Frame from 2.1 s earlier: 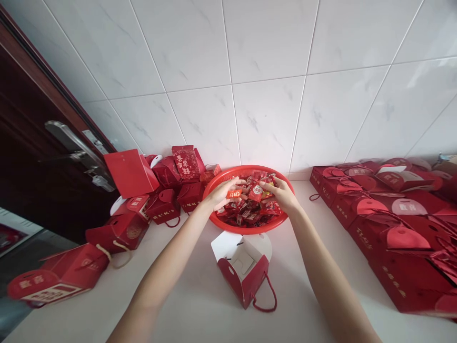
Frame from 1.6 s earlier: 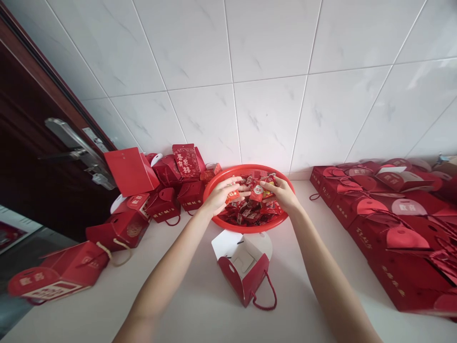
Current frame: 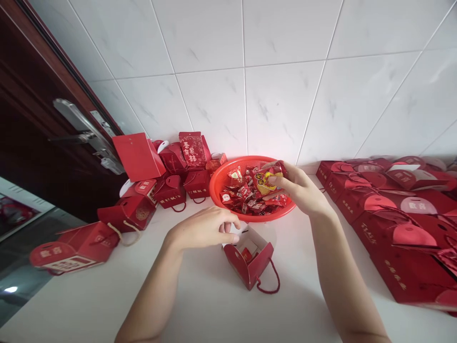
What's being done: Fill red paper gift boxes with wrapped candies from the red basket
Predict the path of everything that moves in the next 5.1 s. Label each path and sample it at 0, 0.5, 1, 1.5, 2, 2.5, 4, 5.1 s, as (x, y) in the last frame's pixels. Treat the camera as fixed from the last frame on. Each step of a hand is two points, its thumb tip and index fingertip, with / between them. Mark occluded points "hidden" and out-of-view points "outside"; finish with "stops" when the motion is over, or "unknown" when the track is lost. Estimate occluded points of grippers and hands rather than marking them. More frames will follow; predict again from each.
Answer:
red gift box with tan and red cord handles: (249, 257) (246, 262) (246, 265) (244, 265) (245, 265) (249, 270) (250, 269) (255, 273)
bunch of red and yellow wrapped candies: (268, 180) (252, 216) (248, 251) (248, 261) (246, 266) (246, 266) hidden hidden
left hand: (239, 237)/(241, 234) (222, 267)/(236, 233) (221, 270)/(236, 235) (220, 272)/(237, 234) (222, 268)/(235, 233) (224, 274)/(237, 238) (250, 259)/(246, 253) (253, 260)/(245, 249)
right hand: (266, 176)/(262, 173) (252, 218)/(241, 209) (255, 250)/(251, 243) (255, 273)/(251, 271) (267, 279)/(257, 276) (270, 268)/(267, 266) (263, 264)/(258, 249) (264, 270)/(256, 266)

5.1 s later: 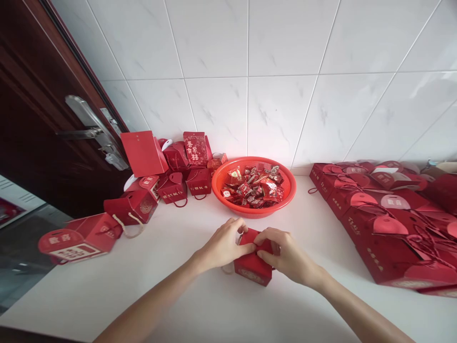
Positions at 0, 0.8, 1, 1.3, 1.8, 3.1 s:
red gift box with tan and red cord handles: (253, 257) (257, 256) (258, 249) (264, 244) (276, 238) (285, 245)
left hand: (252, 245)/(245, 237) (235, 228)/(238, 222) (253, 225)/(254, 219) (266, 207)/(265, 205) (272, 203)/(277, 195) (278, 237)/(282, 229)
right hand: (262, 254)/(255, 250) (264, 242)/(260, 240) (261, 223)/(258, 221) (259, 206)/(261, 204) (271, 198)/(266, 196) (286, 225)/(278, 228)

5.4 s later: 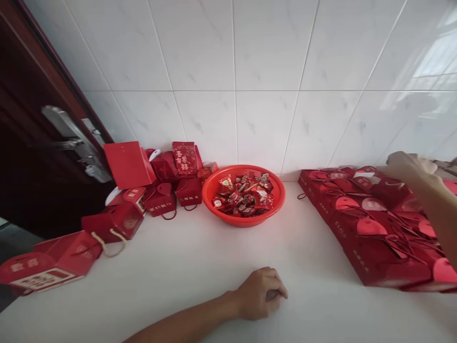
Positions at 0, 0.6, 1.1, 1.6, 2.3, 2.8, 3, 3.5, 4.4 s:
red gift box with printed cream panel and red cords: (51, 263) (51, 263) (97, 252) (126, 245) (229, 263) (238, 273) (240, 262) (243, 260) (237, 259)
left hand: (279, 301)/(287, 303) (201, 241)/(209, 229) unknown
right hand: (374, 163)/(385, 165) (261, 268)/(262, 273) (253, 293)/(249, 296) (235, 278)/(233, 276) (239, 254)/(245, 239) (245, 248)/(252, 256) (250, 235)/(248, 247) (252, 225)/(253, 245) (243, 255)/(243, 248)

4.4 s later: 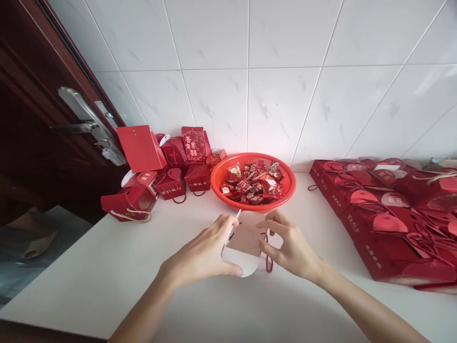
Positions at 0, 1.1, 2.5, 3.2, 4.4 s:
bunch of red and silver candy packets: hidden hidden (266, 173) (289, 157) (272, 168)
left hand: (237, 272)/(239, 232) (248, 226)/(248, 215) (259, 169)/(260, 164) (259, 188)/(254, 190) (259, 164)/(256, 159)
right hand: (251, 241)/(251, 234) (278, 196)/(273, 197) (265, 177)/(262, 176) (292, 156)/(289, 159) (264, 179)/(262, 161)

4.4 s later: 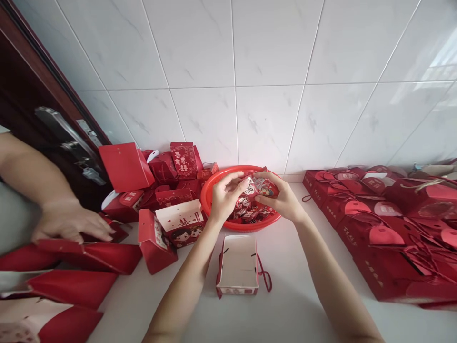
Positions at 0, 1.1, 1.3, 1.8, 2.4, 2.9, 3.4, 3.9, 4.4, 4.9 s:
bunch of red and silver candy packets: (263, 185) (279, 173) (279, 174) (277, 177) (277, 177) (278, 176) (278, 176) (275, 177) (274, 179) (270, 179)
pale pink and red candy packet: hidden hidden (247, 183) (242, 178) (240, 176) (229, 188) (227, 193) hidden hidden hidden
small red and white wrapped candy: hidden hidden hidden hidden hidden hidden (241, 210) (240, 201) (227, 190) hidden
left hand: (249, 182)/(246, 175) (247, 197)/(247, 196) (244, 191)/(245, 193) (238, 181)/(231, 174) (228, 181)/(234, 182) (219, 192)/(230, 183) (244, 222)/(248, 207) (239, 199)/(244, 197) (226, 188)/(232, 182) (240, 225)/(242, 224)
right hand: (255, 197)/(252, 178) (273, 179)/(277, 169) (273, 180)/(278, 170) (271, 181)/(277, 171) (271, 181)/(276, 172) (271, 181)/(277, 173) (271, 181)/(277, 173) (269, 183)/(274, 173) (266, 185)/(272, 176) (264, 187)/(270, 177)

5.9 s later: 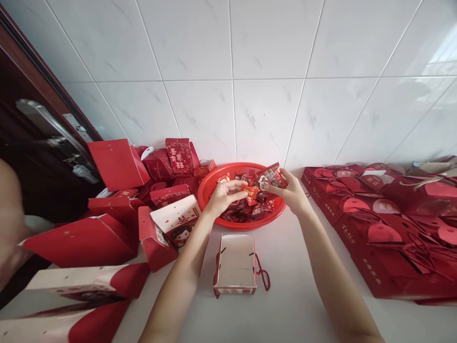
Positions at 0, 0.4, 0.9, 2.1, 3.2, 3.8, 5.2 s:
bunch of red and silver candy packets: (269, 178) (264, 181) (261, 183) (256, 187) (271, 177) (279, 174) (289, 171)
small orange-red wrapped candy: (251, 191) (253, 190) (252, 192) (246, 197) (259, 183) (265, 182) (277, 176)
left hand: (250, 194)/(248, 185) (251, 189)/(251, 183) (253, 189)/(251, 180) (245, 185)/(245, 183) (242, 206)/(243, 205) (254, 197)/(247, 204) (256, 190)/(252, 189)
right hand: (262, 185)/(268, 175) (259, 185)/(260, 176) (256, 190)/(258, 176) (251, 195)/(253, 177) (266, 182)/(270, 169) (274, 180)/(276, 168) (282, 174)/(288, 164)

